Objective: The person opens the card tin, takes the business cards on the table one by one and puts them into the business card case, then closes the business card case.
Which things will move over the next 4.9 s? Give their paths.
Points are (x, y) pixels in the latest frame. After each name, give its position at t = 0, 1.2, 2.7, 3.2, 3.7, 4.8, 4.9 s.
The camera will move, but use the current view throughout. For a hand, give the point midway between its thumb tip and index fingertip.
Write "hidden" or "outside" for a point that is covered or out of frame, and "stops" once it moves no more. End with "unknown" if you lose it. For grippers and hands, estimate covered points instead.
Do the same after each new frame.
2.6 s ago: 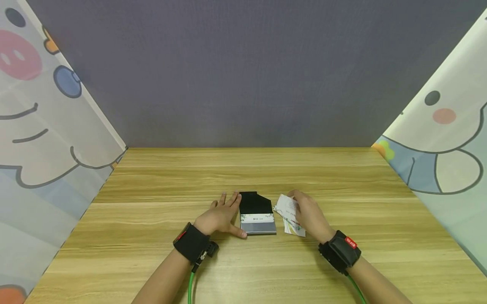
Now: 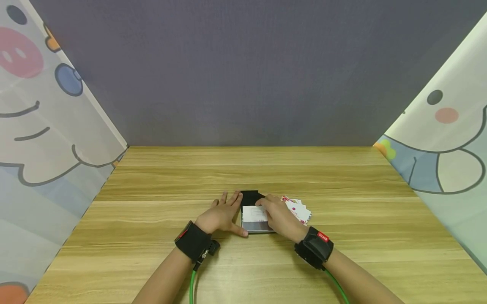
business card with red flowers: (294, 208) hidden (288, 208) (287, 207) (288, 205) (261, 202) (259, 204)
right hand: (261, 211) (270, 214) (293, 213) (293, 212) (296, 205) (269, 202) (267, 203)

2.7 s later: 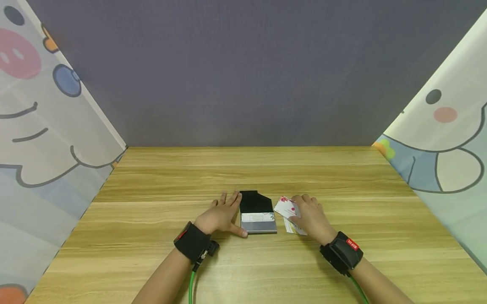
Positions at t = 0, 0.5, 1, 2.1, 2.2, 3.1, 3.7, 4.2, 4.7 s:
business card with red flowers: (287, 208) (287, 207) (287, 205) (261, 202) (258, 204) (256, 212) (256, 212) (255, 216) (256, 218)
right hand: (292, 213) (292, 212) (296, 205) (268, 202) (266, 203) (260, 208) (260, 211) (261, 219) (261, 219)

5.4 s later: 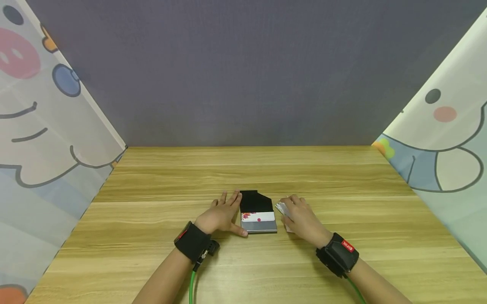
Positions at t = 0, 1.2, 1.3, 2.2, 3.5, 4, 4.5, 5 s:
business card with leafy border: (285, 209) (288, 208) (288, 208) (289, 200) (258, 204) (256, 208) stops
right hand: (282, 214) (294, 213) (295, 211) (298, 200) (265, 206) (259, 208) (261, 206) (261, 211)

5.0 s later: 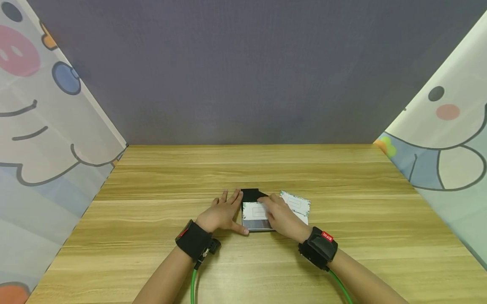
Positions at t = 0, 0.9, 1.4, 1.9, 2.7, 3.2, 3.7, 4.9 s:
business card with leafy border: (296, 203) (296, 203) (296, 203) (288, 202) (291, 202) (290, 202) (290, 201) (270, 201)
right hand: (262, 210) (262, 220) (265, 216) (285, 209) (297, 206) (298, 206) (299, 206) (280, 199)

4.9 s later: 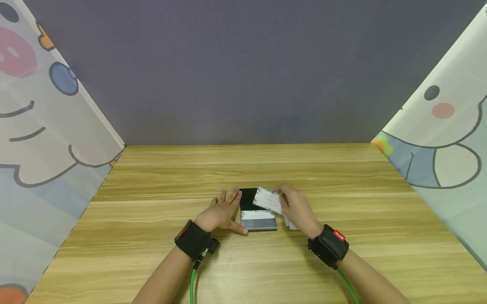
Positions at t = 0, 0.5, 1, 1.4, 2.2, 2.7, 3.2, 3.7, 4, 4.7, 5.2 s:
business card with leafy border: (269, 200) (257, 204) (257, 208) (256, 210) (257, 215) stops
white business card with black text: hidden (299, 210) (299, 210) (299, 210) (299, 210) (296, 210) (293, 210) (292, 210) (290, 208) (288, 205) (288, 202)
right hand: (278, 198) (266, 202) (263, 204) (263, 209) (265, 217) (283, 210) (296, 212) (296, 211) (296, 210) (299, 204) (298, 199)

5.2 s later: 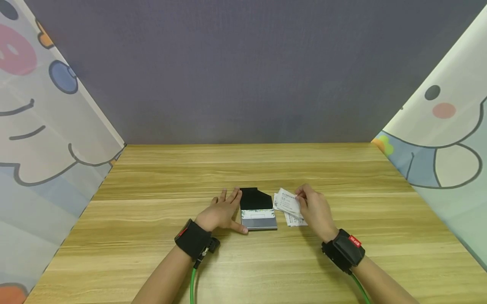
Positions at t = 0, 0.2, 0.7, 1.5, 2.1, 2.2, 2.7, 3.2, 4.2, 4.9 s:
white business card with black text: (288, 202) (289, 201) (292, 198) (272, 200) (258, 203) (257, 203) (257, 209) (256, 212) stops
right hand: (299, 199) (299, 200) (304, 196) (282, 197) (265, 199) (265, 199) (263, 204) (263, 212) (271, 209) (292, 206)

